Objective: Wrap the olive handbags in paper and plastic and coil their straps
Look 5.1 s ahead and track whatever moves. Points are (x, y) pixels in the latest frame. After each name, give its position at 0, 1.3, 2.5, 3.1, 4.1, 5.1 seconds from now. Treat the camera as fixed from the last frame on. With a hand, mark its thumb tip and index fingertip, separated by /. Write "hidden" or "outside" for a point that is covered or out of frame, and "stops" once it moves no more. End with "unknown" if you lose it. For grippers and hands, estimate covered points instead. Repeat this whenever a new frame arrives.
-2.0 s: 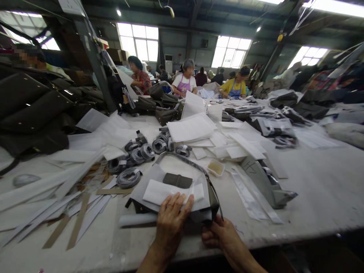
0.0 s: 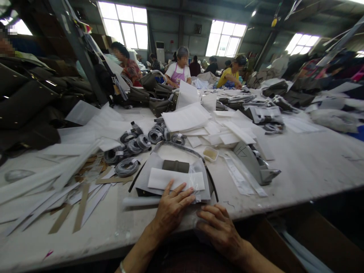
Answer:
clear plastic strip: (197, 191) (194, 177) (196, 182) (195, 182) (192, 185) (192, 181)
left hand: (188, 202)/(195, 198) (192, 199)/(198, 193) (192, 198)/(198, 191) (193, 198)/(199, 191) stops
right hand: (207, 224)/(198, 224) (195, 180)/(196, 184) (264, 159)/(266, 163) (274, 183)/(274, 188) (191, 185)/(194, 184) (190, 164)/(188, 164)

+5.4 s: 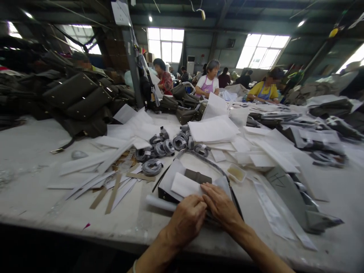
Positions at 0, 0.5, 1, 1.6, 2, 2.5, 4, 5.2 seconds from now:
olive handbag in translucent wrap: (195, 182) (196, 185) (201, 187) stops
folded white foam sheet: (192, 189) (202, 195) (207, 197) stops
clear plastic strip: (218, 197) (222, 196) (226, 194) stops
left hand: (203, 208)/(208, 206) (188, 209)/(189, 199) (194, 234)/(194, 206) (188, 213)/(193, 206) (186, 216)/(193, 208) (183, 221)/(190, 210) (172, 215)/(185, 207) (180, 215)/(189, 209)
right hand: (204, 196)/(199, 188) (202, 195)/(196, 186) (195, 210)/(190, 192) (203, 218)/(188, 198) (202, 211)/(189, 200) (200, 212)/(189, 201) (200, 212)/(188, 199) (196, 217)/(194, 209)

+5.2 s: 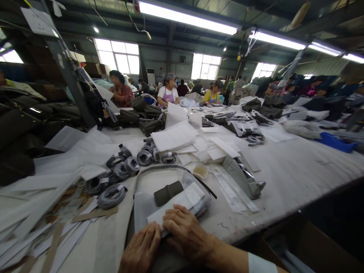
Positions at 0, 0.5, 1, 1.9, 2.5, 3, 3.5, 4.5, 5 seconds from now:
olive handbag in translucent wrap: (170, 198) (169, 197) (169, 199) (164, 202) (166, 201) (168, 205) (166, 203) (162, 197) (155, 193)
folded white foam sheet: (177, 206) (175, 207) (175, 208) (169, 211) (171, 210) (173, 212) (170, 210) (158, 194) (147, 190)
clear plastic strip: (229, 192) (229, 192) (219, 217) (162, 225) (159, 212) (160, 228) (156, 218) (128, 224) (123, 241)
left hand: (149, 242)/(159, 229) (150, 241)/(160, 227) (150, 240)/(160, 227) (150, 244)/(154, 227) (151, 243)/(161, 227) (151, 240)/(160, 230) (147, 242)/(157, 229) (131, 247)/(123, 231) (122, 246)/(115, 233)
right hand: (166, 235)/(163, 227) (235, 196)/(234, 197) (223, 222)/(222, 226) (153, 183)/(152, 185) (149, 170)/(144, 164) (153, 204)/(147, 196) (153, 181)/(152, 176) unknown

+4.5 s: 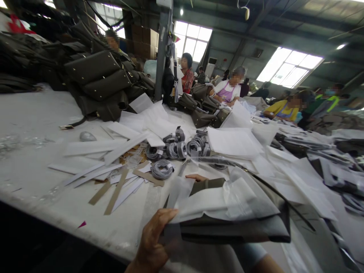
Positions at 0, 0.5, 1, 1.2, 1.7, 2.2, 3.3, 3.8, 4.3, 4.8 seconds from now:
olive handbag in translucent wrap: (222, 208) (213, 197) (221, 206) (220, 207) (224, 210) (224, 210) (223, 208) (226, 211) stops
folded white foam sheet: (216, 201) (205, 188) (221, 201) (225, 208) (230, 218) (229, 218) (229, 216) (233, 221) (232, 225) (231, 224)
clear plastic strip: (177, 209) (172, 222) (197, 230) (204, 238) (206, 259) (208, 254) (200, 259) (205, 237) (203, 229) (201, 226)
left hand: (177, 234)/(176, 215) (170, 226)/(169, 211) (186, 229)/(193, 216) (190, 231)/(204, 218) (192, 235)/(209, 228) (187, 232)/(207, 226) (189, 232)/(207, 223) (193, 234)/(206, 228) (198, 240)/(203, 235) (195, 237)/(198, 241)

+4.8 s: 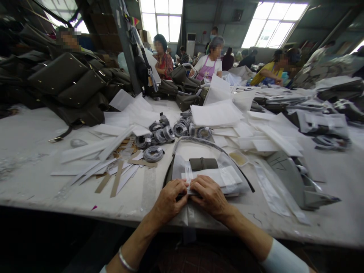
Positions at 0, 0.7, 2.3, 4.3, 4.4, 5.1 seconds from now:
folded white foam sheet: (212, 178) (210, 179) (211, 176) (210, 177) (210, 177) (205, 183)
clear plastic strip: (189, 186) (189, 186) (187, 177) (188, 177) (188, 177) (184, 182)
left hand: (185, 194)/(187, 196) (188, 193)/(193, 191) (189, 198)/(196, 189) (189, 198)/(195, 187) stops
right hand: (191, 192)/(192, 192) (195, 204)/(192, 201) (189, 179)/(190, 180) (307, 211)/(311, 215) (287, 206)/(289, 210) (190, 184)/(190, 182)

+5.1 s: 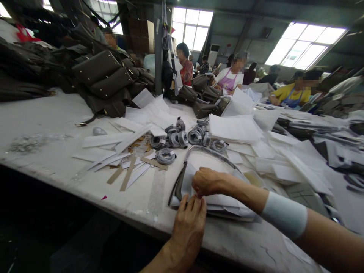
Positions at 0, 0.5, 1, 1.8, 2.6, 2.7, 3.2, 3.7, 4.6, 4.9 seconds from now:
olive handbag in translucent wrap: (213, 192) (215, 191) (217, 191) (220, 203) (218, 201) stops
folded white foam sheet: (217, 199) (219, 197) (222, 199) (221, 213) stops
clear plastic strip: (194, 193) (194, 189) (197, 196) (201, 209) stops
coiled strap in plastic: (166, 156) (166, 156) (166, 156) (166, 156) (205, 169) (208, 169) (213, 167) (213, 167) (207, 164) (208, 164)
brown cardboard strip: (154, 163) (154, 163) (154, 163) (154, 163) (150, 159) (161, 167) (178, 157) (218, 158) stops
left hand: (199, 211)/(205, 200) (197, 210)/(204, 200) (201, 209)/(205, 202) (168, 167)/(171, 159) (172, 162)/(176, 162) (158, 163)/(165, 163) (174, 157)/(173, 161) (211, 160)/(211, 161) (205, 161)/(200, 155) (207, 161)/(207, 150)
right hand: (200, 196)/(200, 194) (194, 192)/(195, 184) (189, 176)/(190, 161) (186, 186)/(186, 171) (212, 163)/(214, 159) (215, 162)/(218, 157) (216, 162)/(217, 158) (227, 159)/(228, 161) (228, 158)/(228, 158) (224, 159)/(225, 160)

